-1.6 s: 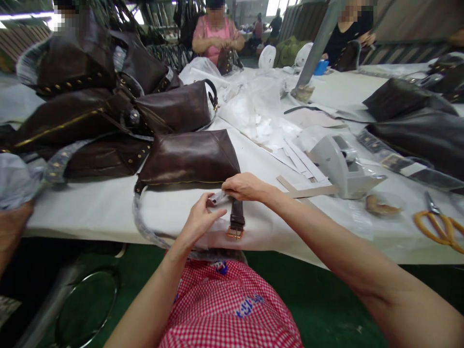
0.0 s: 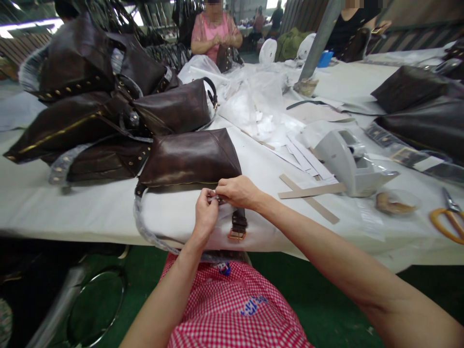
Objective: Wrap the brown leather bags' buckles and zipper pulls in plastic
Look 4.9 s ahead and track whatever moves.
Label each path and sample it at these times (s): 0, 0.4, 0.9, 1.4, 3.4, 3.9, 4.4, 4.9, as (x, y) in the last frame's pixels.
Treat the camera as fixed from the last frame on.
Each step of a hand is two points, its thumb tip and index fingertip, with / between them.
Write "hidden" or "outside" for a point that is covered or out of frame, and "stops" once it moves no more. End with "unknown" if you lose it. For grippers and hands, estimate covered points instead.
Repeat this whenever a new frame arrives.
brown leather shoulder bag with buckle strap: (191, 160) (190, 161) (190, 161) (189, 160) (180, 175) (182, 175) (184, 172) (189, 169)
small clear plastic sleeve: hidden (220, 212) (217, 213) (213, 209) (213, 280) (194, 284) (208, 275) (216, 272)
left hand: (217, 200)/(215, 198) (216, 202)/(216, 201) (217, 208)/(220, 207) (216, 199)/(217, 202) (223, 258)/(221, 267) (199, 272)/(205, 273) (209, 275)/(202, 282) (217, 278)/(209, 284)
right hand: (218, 197)/(217, 195) (229, 193)/(226, 191) (223, 194)/(222, 194) (221, 199)/(225, 196) (221, 251)/(224, 243) (231, 236)/(227, 240) (228, 238)/(227, 241) (226, 245)/(229, 237)

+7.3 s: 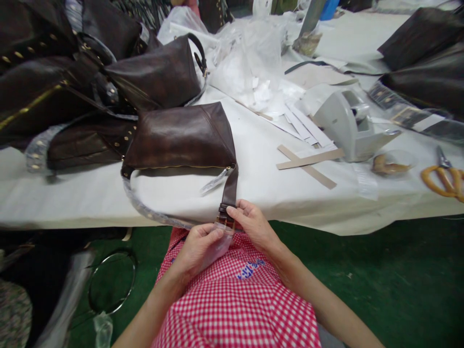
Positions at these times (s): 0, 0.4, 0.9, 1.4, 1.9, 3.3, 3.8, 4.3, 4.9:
small clear plastic sleeve: (220, 243) (219, 242) (215, 244) (218, 243) (220, 242) (225, 235) (223, 233) (216, 228) (218, 223)
left hand: (226, 233)/(229, 233) (227, 229)/(229, 229) (226, 227)/(229, 224) (229, 222)/(231, 216) (233, 222)/(230, 220) (234, 224)/(235, 210) (227, 214)/(232, 221) (220, 212)/(225, 217) (220, 209)/(218, 196)
right hand: (226, 208)/(228, 211) (227, 205)/(230, 210) (226, 203)/(229, 209) (238, 206)/(236, 212) (233, 227)/(233, 230) (241, 219)/(238, 224) (239, 205)/(239, 203) (221, 188)/(229, 189) (222, 191)/(231, 192)

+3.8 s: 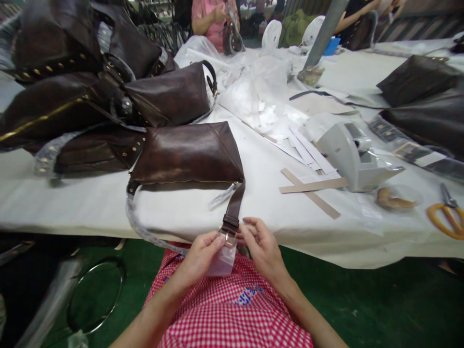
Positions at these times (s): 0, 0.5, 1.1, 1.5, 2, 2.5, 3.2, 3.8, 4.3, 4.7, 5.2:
small clear plastic sleeve: (223, 257) (216, 252) (218, 245) (216, 248) (212, 252) (216, 248) (214, 250) (215, 252) (215, 251) stops
left hand: (229, 238)/(232, 244) (222, 234)/(226, 239) (222, 231)/(221, 215) (222, 227)/(216, 208) (220, 243)/(221, 242) (222, 242)/(226, 238) (219, 236)/(223, 235) (218, 235)/(219, 232) (218, 232)/(216, 234) (219, 228)/(216, 233) (221, 224)/(216, 226)
right hand: (241, 228)/(241, 224) (225, 209)/(232, 210) (225, 211)/(233, 212) (226, 213)/(232, 212) (223, 213)/(231, 212) (226, 216)/(226, 209) (226, 216)/(225, 208) (224, 215)/(227, 210) (224, 216)/(226, 209) stops

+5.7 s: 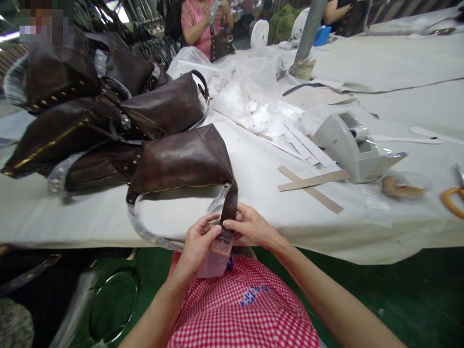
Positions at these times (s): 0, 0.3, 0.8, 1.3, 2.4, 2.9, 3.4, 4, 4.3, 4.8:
small clear plastic sleeve: (216, 256) (215, 254) (217, 254) (219, 254) (216, 258) (218, 257) (219, 257) (220, 256) (219, 253) (224, 250)
left hand: (223, 227)/(220, 223) (223, 226)/(220, 227) (223, 224)/(220, 228) (225, 221)/(221, 228) (221, 228)/(225, 235) (223, 227)/(225, 232) (223, 227)/(226, 233) (225, 226)/(227, 234) (224, 226)/(228, 233) (220, 224)/(223, 223)
right hand: (224, 225)/(226, 217) (224, 226)/(225, 216) (224, 230)/(226, 216) (226, 229)/(226, 214) (224, 228)/(227, 224) (234, 227)/(234, 229) (235, 227)/(233, 230) (235, 225)/(234, 230) (236, 225)/(237, 230) (239, 223)/(240, 228)

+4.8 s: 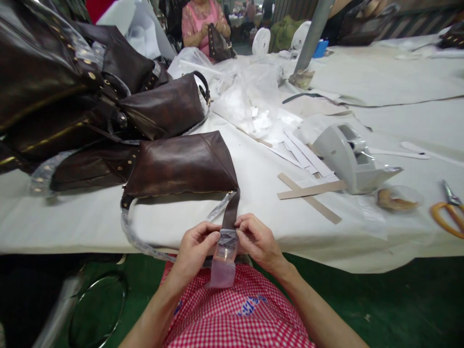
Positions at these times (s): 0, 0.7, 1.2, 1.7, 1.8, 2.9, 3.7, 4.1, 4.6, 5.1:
brown leather shoulder bag with buckle strap: (182, 167) (181, 168) (181, 169) (183, 167) (183, 167) (178, 177) (181, 177) (180, 179) stops
small clear plastic sleeve: (224, 261) (226, 263) (230, 265) (233, 265) (235, 265) (164, 257) (187, 255) (198, 260) (206, 284) (210, 291)
left hand: (221, 233)/(223, 231) (223, 241)/(228, 245) (224, 244)/(224, 250) (225, 237)/(227, 243) (227, 234)/(228, 242) (199, 246)/(207, 237) (219, 252)/(219, 247) (224, 255)/(223, 241) (233, 257)/(229, 253) (234, 256)/(234, 250)
right hand: (240, 233)/(241, 238) (245, 236)/(243, 241) (244, 238)/(242, 242) (246, 242)/(242, 230) (246, 244)/(244, 231) (215, 229)/(216, 230) (220, 230)/(219, 233) (229, 236)/(228, 240) (241, 251)/(237, 257) (242, 252)/(238, 256)

